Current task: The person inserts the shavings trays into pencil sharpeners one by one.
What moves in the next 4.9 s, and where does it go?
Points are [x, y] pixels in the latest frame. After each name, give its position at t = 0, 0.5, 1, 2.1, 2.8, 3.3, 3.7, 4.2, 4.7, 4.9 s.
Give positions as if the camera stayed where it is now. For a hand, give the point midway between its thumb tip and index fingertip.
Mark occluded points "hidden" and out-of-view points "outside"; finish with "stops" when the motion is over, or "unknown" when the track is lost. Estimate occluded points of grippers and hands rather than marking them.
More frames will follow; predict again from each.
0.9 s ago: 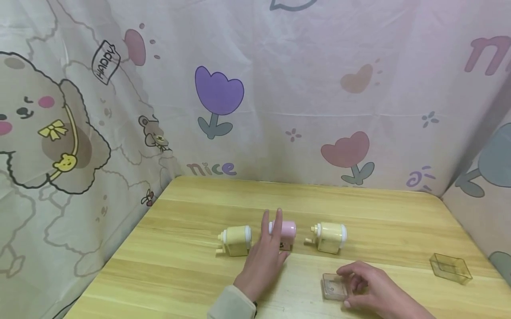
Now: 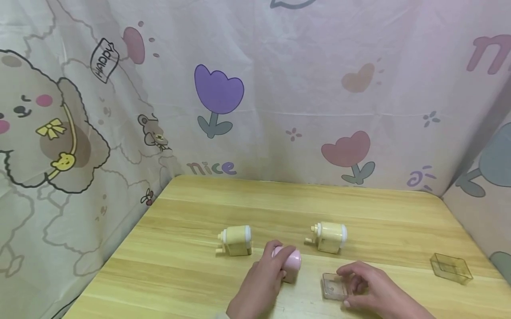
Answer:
clear greyish shavings tray: [336, 286] [336, 287] [337, 287] [322, 279] [316, 276] [313, 278] [312, 277] stops
right hand: [337, 292] [337, 293] [336, 293] [323, 283] [315, 280] [311, 280] [309, 280] [308, 279] [306, 279] [304, 278]

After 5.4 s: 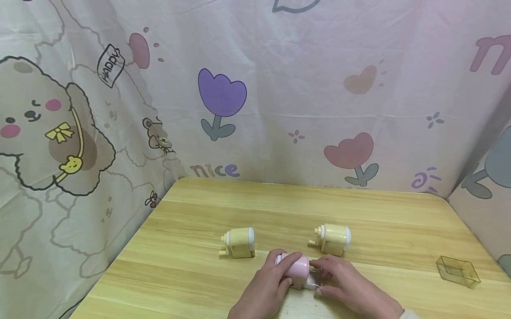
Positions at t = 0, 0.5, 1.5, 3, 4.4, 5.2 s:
right hand: [307, 280] [305, 282] [302, 285] [299, 279] stops

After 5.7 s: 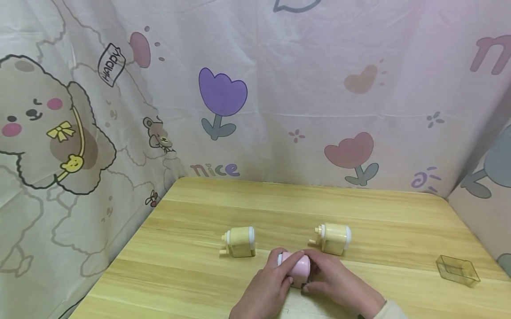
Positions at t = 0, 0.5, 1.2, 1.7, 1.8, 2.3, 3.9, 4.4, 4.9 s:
pink pencil sharpener: [296, 269] [296, 269] [297, 269] [296, 268] [296, 268] [287, 249] [283, 239] stops
clear yellow shavings tray: [457, 270] [457, 270] [457, 270] [457, 270] [457, 270] [457, 270] [457, 270] [441, 272] [430, 273]
left hand: [294, 269] [294, 268] [295, 270] [294, 270] [294, 270] [285, 249] [301, 285] stops
right hand: [296, 277] [294, 277] [295, 277] [294, 276] [294, 276] [327, 272] unknown

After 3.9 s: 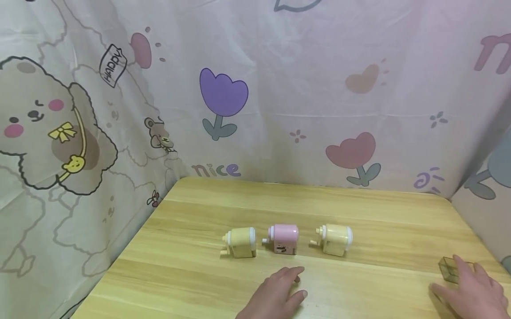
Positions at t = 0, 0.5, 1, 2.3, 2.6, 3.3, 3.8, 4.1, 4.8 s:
pale yellow pencil sharpener: [335, 240] [335, 240] [335, 240] [335, 240] [335, 240] [335, 240] [335, 240] [337, 240] [340, 259]
clear yellow shavings tray: [455, 270] [441, 273] [432, 274] [369, 286] [368, 287] [366, 288] stops
left hand: [302, 286] [302, 289] [300, 289] [301, 293] [303, 294] [321, 273] [330, 241] [331, 239] [329, 257]

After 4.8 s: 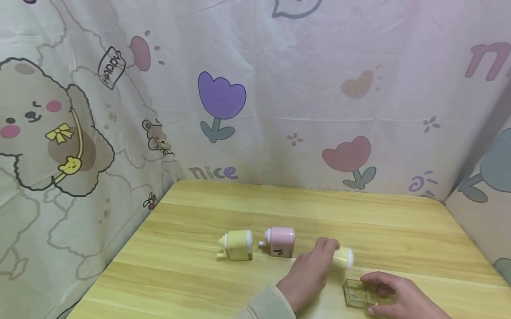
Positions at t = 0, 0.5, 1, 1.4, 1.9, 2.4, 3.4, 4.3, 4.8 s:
pale yellow pencil sharpener: [336, 261] [326, 287] [318, 285] [316, 280] stops
clear yellow shavings tray: [361, 293] [361, 293] [360, 293] [359, 294] [356, 294] [348, 294] [338, 291] [333, 293] [330, 295]
left hand: [326, 259] [318, 289] [311, 284] stops
right hand: [362, 298] [363, 298] [362, 298] [361, 298] [359, 299] [348, 299] [336, 295] [326, 296] [322, 294]

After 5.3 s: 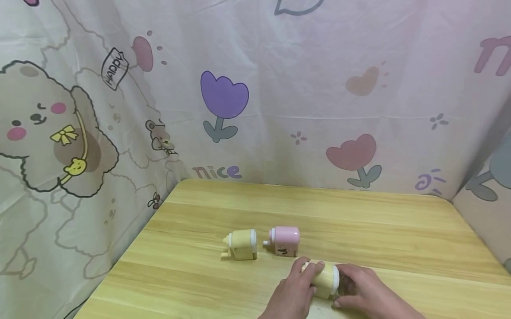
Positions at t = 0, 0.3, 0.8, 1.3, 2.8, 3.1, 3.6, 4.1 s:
pale yellow pencil sharpener: [323, 280] [323, 280] [322, 279] [322, 280] [322, 279] [324, 278] [335, 252] [337, 249]
left hand: [318, 281] [318, 281] [317, 280] [316, 279] [317, 281] [318, 278] [329, 250] [331, 246]
right hand: [325, 294] [324, 295] [320, 286] [317, 287] [316, 289] [318, 287] [351, 275] [350, 276]

